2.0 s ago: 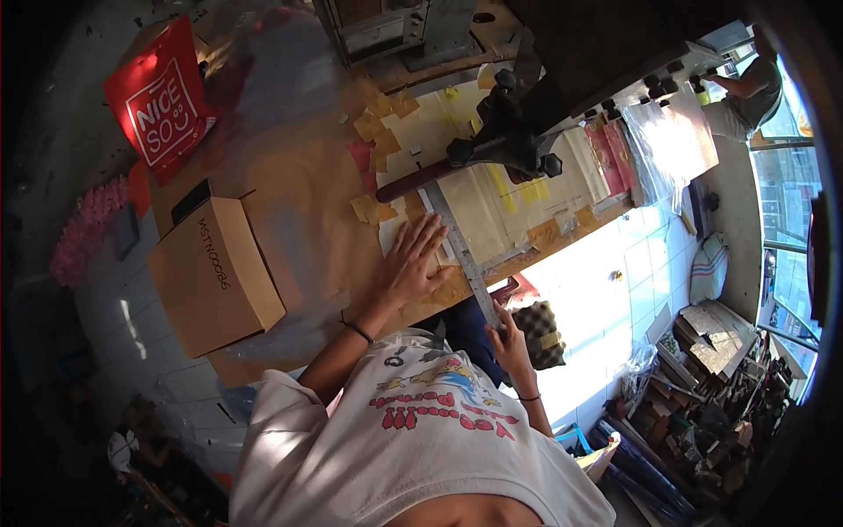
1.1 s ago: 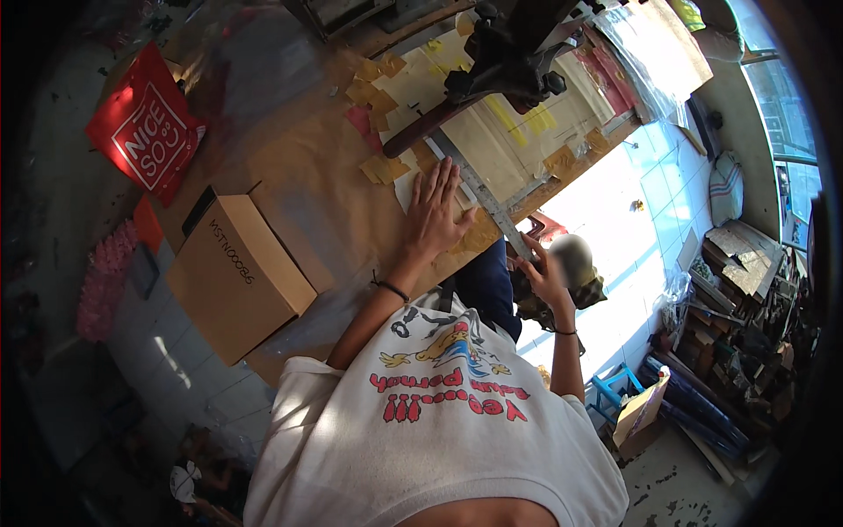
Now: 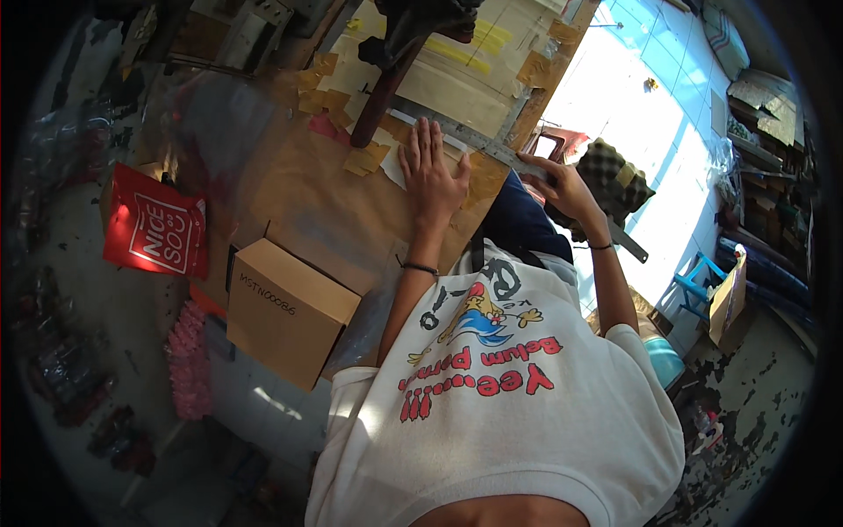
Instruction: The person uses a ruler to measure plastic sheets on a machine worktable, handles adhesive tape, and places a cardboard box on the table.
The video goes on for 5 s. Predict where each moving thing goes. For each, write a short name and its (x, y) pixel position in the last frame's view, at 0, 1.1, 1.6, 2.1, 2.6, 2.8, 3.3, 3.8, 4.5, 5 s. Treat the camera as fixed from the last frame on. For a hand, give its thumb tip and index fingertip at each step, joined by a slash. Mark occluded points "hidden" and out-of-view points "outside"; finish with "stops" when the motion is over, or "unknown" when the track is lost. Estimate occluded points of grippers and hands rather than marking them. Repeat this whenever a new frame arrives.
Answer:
long steel ruler: (503, 154) (514, 150) (544, 165) (548, 170) (557, 184) (561, 186) hidden hidden hidden hidden
left hand: (466, 157)/(437, 122) (472, 156)/(442, 125) (484, 168)/(459, 136) (486, 174)/(468, 142) (493, 185)/(477, 154) (497, 191)/(482, 159) (505, 205)/(496, 178) (505, 207)/(501, 181) (512, 216)/(506, 187) (507, 217)/(503, 186)
right hand: (532, 179)/(522, 156) (543, 175)/(538, 156) (559, 190)/(555, 168) (558, 195)/(552, 171) (561, 201)/(557, 179) (563, 201)/(559, 181) (565, 203)/(556, 178) (565, 201)/(559, 186) (566, 201)/(563, 194) (566, 207)/(559, 186)

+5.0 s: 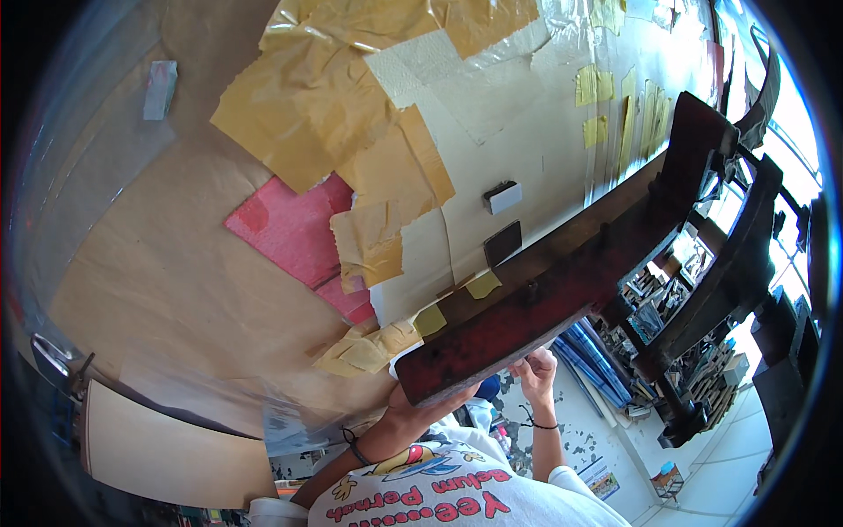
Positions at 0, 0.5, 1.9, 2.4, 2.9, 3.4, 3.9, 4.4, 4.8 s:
left hand: (463, 369)/(483, 347) (469, 369)/(481, 346) (457, 382)/(467, 360) (463, 374)/(478, 349) (473, 365)/(489, 336) (472, 368)/(479, 343) (469, 368)/(475, 347) (477, 367)/(479, 343) (478, 369)/(494, 341)

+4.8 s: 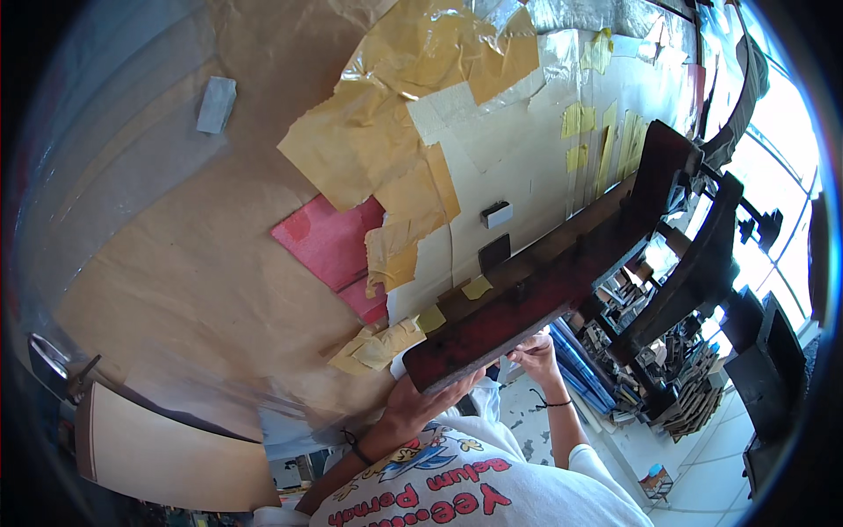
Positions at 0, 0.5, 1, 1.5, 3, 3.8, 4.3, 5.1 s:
long steel ruler: hidden (499, 338) (495, 310) (492, 317) (483, 312) (482, 306) (484, 290) (494, 298)
small white block: (498, 215) (498, 215) (498, 215) (505, 193) (479, 221) (480, 215) hidden hidden
left hand: (469, 372)/(484, 345) (480, 385)/(488, 354) (463, 206)/(495, 172) (493, 225)/(500, 188) (457, 236)/(500, 206) (462, 219)/(491, 199) (475, 197)/(485, 188) (458, 123)/(475, 120)
right hand: (510, 359)/(511, 350) (506, 352)/(505, 343) (505, 344)/(503, 334) (502, 347)/(502, 338) (499, 344)/(498, 333) (501, 345)/(500, 332) (498, 331)/(497, 315) (498, 318)/(502, 296)

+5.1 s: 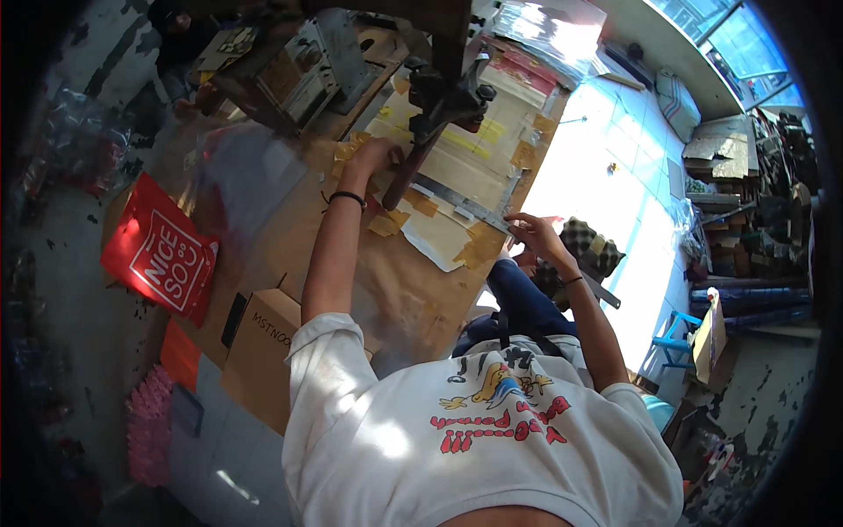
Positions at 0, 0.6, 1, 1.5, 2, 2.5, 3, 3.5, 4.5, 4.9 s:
long steel ruler: (498, 221) (659, 257) (707, 307) (748, 164) (532, 34) (543, 47) (543, 48) (539, 44) (537, 47) (525, 42)
left hand: (394, 164)/(402, 160) (376, 167)/(380, 153) (395, 221)/(386, 209) (485, 267)/(480, 262) (491, 292)/(467, 297) (539, 136)/(525, 124) (514, 84)/(480, 74) (511, 83)/(502, 81) (514, 84)/(488, 71) (544, 151)/(519, 137)
right hand: (512, 231)/(507, 220) (663, 308)/(662, 302) (675, 331)/(680, 321) (713, 219)/(716, 209) (567, 63)/(571, 57) (525, 44)/(522, 36) (521, 38)/(518, 31) (519, 37)/(517, 30) (520, 38)/(514, 31) (518, 44)/(509, 32)

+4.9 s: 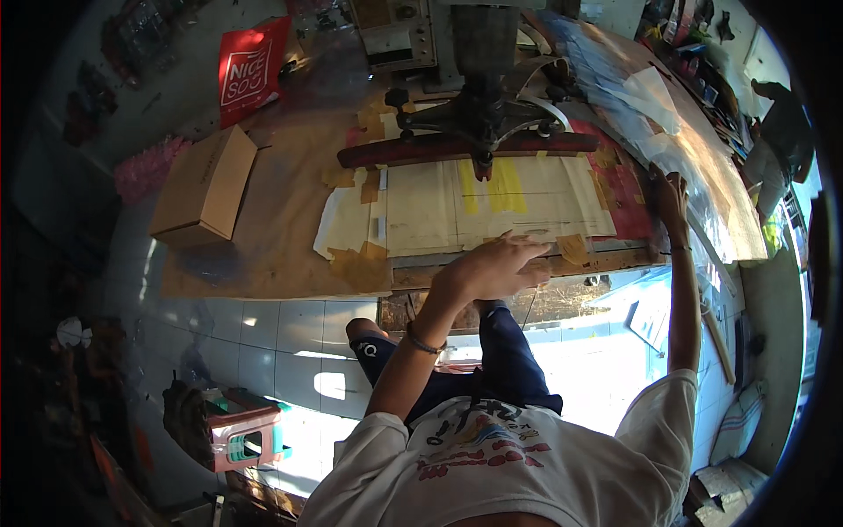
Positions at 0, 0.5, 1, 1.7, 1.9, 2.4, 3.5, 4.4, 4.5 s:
long steel ruler: (661, 187) (661, 196) (666, 182) (751, 233) (738, 243) (729, 217) hidden hidden hidden
clear plastic sheet: (685, 178) (685, 178) (685, 178) (685, 178) (685, 178) (685, 178) (714, 221) (286, 309) (258, 284)
left hand: (544, 273)/(539, 239) (370, 260)/(356, 228) (366, 257)/(358, 228) (354, 257)/(350, 232) (349, 257)/(344, 233) (344, 258)/(342, 237) (385, 261)/(376, 235) (222, 324)/(216, 314) (189, 313)/(184, 303)
right hand: (652, 182)/(653, 164) (653, 199)/(655, 183) (677, 199)/(684, 190) (745, 269)/(749, 270) (733, 283)/(738, 285) (726, 262)/(733, 266) (729, 190)/(731, 183) (342, 269)/(336, 258) (319, 249)/(314, 238)

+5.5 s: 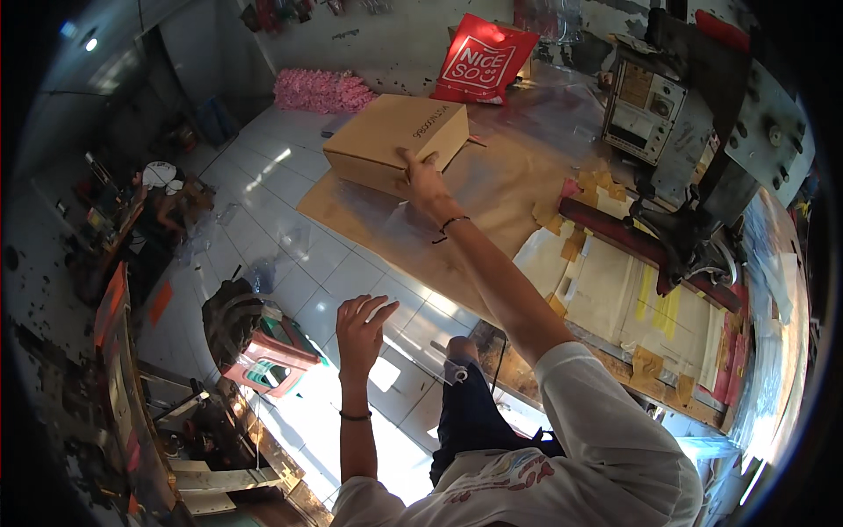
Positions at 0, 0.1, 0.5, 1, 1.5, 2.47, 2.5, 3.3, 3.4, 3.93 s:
clear plastic sheet: (402, 336) (389, 330) (362, 320) (365, 328) (339, 325) (286, 226) (298, 218) (308, 219) (309, 217) (310, 210)
brown cardboard box: (395, 142) (391, 140) (390, 137) (394, 133) (389, 144) (372, 162) (378, 160) (387, 159) stops
left hand: (379, 318)/(394, 301) (364, 314)/(379, 295) (338, 303)/(349, 285) (339, 308)/(348, 293) (311, 315)/(318, 298) (254, 206)/(253, 190) (267, 198)/(270, 184) (310, 189)/(315, 171) (325, 189)/(329, 174) (327, 186)/(326, 174)
right hand: (399, 183)/(403, 151) (404, 177)/(409, 148) (409, 134)/(431, 137) (403, 146)/(429, 157) (373, 176)/(408, 176) (424, 129)/(447, 136) (427, 127)/(449, 135) (446, 110)/(458, 111) (469, 99)/(477, 101) (446, 122)/(454, 100)

